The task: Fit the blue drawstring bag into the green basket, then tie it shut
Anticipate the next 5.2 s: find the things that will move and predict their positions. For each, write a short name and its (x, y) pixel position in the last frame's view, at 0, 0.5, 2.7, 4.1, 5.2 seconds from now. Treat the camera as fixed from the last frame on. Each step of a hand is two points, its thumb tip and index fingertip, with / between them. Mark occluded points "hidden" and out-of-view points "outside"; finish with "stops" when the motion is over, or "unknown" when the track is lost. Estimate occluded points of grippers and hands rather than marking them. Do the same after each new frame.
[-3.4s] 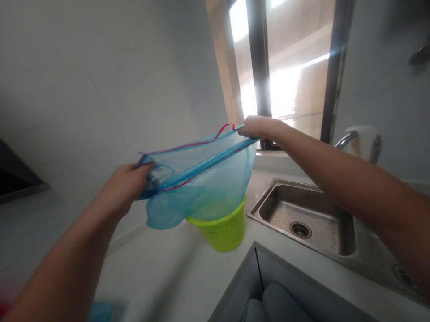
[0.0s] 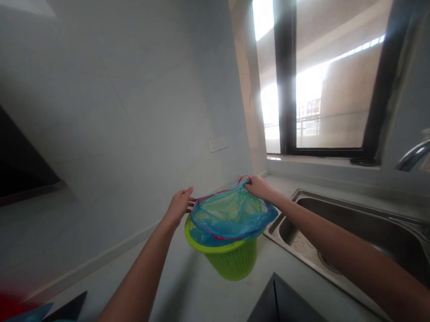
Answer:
blue drawstring bag: (232, 216) (232, 217) (225, 217) (227, 225) (226, 220)
left hand: (194, 189)/(193, 194) (222, 203)/(222, 199) (192, 231)/(190, 236) (213, 250)/(208, 260) (208, 253)/(207, 262)
right hand: (246, 185)/(247, 189) (228, 186)/(233, 191) (251, 203)/(249, 203) (256, 206)/(249, 200) (260, 209)/(265, 215)

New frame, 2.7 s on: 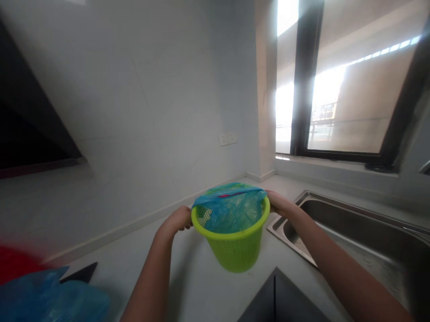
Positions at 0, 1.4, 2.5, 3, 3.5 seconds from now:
left hand: (198, 218)/(196, 222) (222, 231)/(216, 241) (215, 236)/(214, 244) (222, 246)/(221, 251) (204, 206)/(205, 207)
right hand: (257, 197)/(256, 197) (264, 199)/(256, 193) (268, 201)/(273, 207) (268, 202)/(266, 208) (263, 210)/(256, 206)

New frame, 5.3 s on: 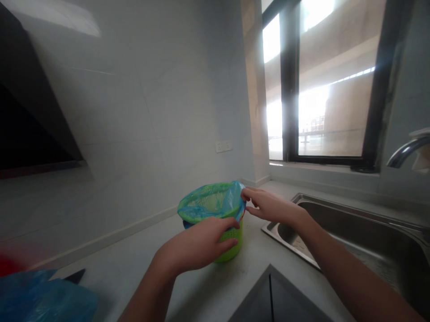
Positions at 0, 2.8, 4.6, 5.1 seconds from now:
blue drawstring bag: (214, 204) (231, 216) (238, 213) (240, 213)
green plastic basket: (218, 226) (235, 246) (243, 243) (244, 242)
right hand: (247, 207)/(246, 206) (262, 188)/(262, 181) (264, 185)/(270, 186) (268, 187)/(270, 191)

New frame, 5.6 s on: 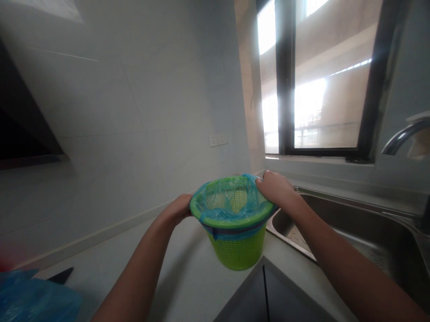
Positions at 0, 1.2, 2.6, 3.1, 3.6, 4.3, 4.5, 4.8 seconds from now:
green plastic basket: (235, 234) (234, 236) (237, 245) (238, 245) (239, 244) (239, 241) stops
right hand: (257, 179)/(262, 183) (256, 180)/(262, 183) (265, 182)/(265, 185) (254, 189)/(255, 194) unknown

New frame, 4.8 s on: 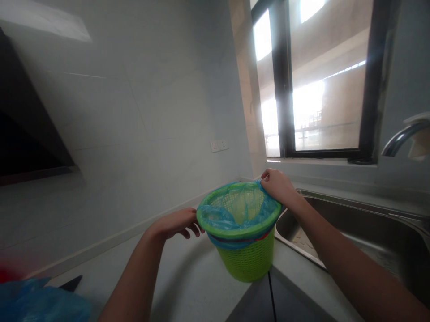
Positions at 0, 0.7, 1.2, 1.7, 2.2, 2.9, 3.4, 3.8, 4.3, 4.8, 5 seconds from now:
blue drawstring bag: (239, 213) (229, 207) (228, 208) (227, 210) (227, 211) (226, 213) (224, 206) (223, 201) (223, 201) (228, 201) (228, 203)
green plastic basket: (243, 245) (233, 238) (231, 241) (230, 243) (227, 245) (227, 246) (227, 236) (226, 229) (225, 228) (227, 230) (228, 234)
left hand: (203, 223)/(206, 226) (191, 200)/(191, 205) (188, 201)/(187, 212) (182, 202)/(183, 205) (203, 210)/(199, 212) (205, 210)/(204, 212) (203, 207)/(202, 210) (196, 203)/(195, 207) (191, 200)/(191, 205) (195, 197)/(194, 207) (195, 204)/(190, 214)
right hand: (264, 181)/(262, 179) (259, 185)/(258, 183) (256, 184)/(255, 182) (265, 180)/(269, 191) (257, 192)/(269, 200) (271, 209)/(274, 214) (258, 199)/(262, 201) (255, 192)/(254, 192) (255, 190)/(257, 194) (256, 184)/(262, 192) (253, 182)/(258, 190)

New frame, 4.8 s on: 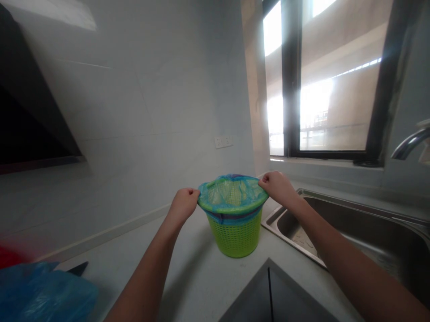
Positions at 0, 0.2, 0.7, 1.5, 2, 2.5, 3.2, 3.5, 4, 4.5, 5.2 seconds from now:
blue drawstring bag: (232, 197) (232, 199) (232, 200) (234, 195) (235, 195) (235, 202) (241, 205) (242, 208) (241, 209) (236, 209) (232, 206)
left hand: (200, 192)/(198, 201) (200, 198)/(195, 208) (195, 193)/(195, 196) (196, 192)/(193, 195) (201, 186)/(199, 193) (205, 189)/(201, 188) (214, 185)/(212, 193) (215, 187)/(213, 198) (214, 191)/(212, 203) (210, 185)/(208, 196) (208, 169)/(209, 170)
right hand: (261, 182)/(266, 189) (258, 180)/(263, 188) (270, 195)/(278, 201) (261, 176)/(269, 186) (263, 176)/(273, 184) (257, 177)/(267, 180) (262, 172)/(267, 182) (261, 172)/(265, 182) (259, 172)/(262, 181) (256, 181)/(252, 179) (241, 178)/(246, 183)

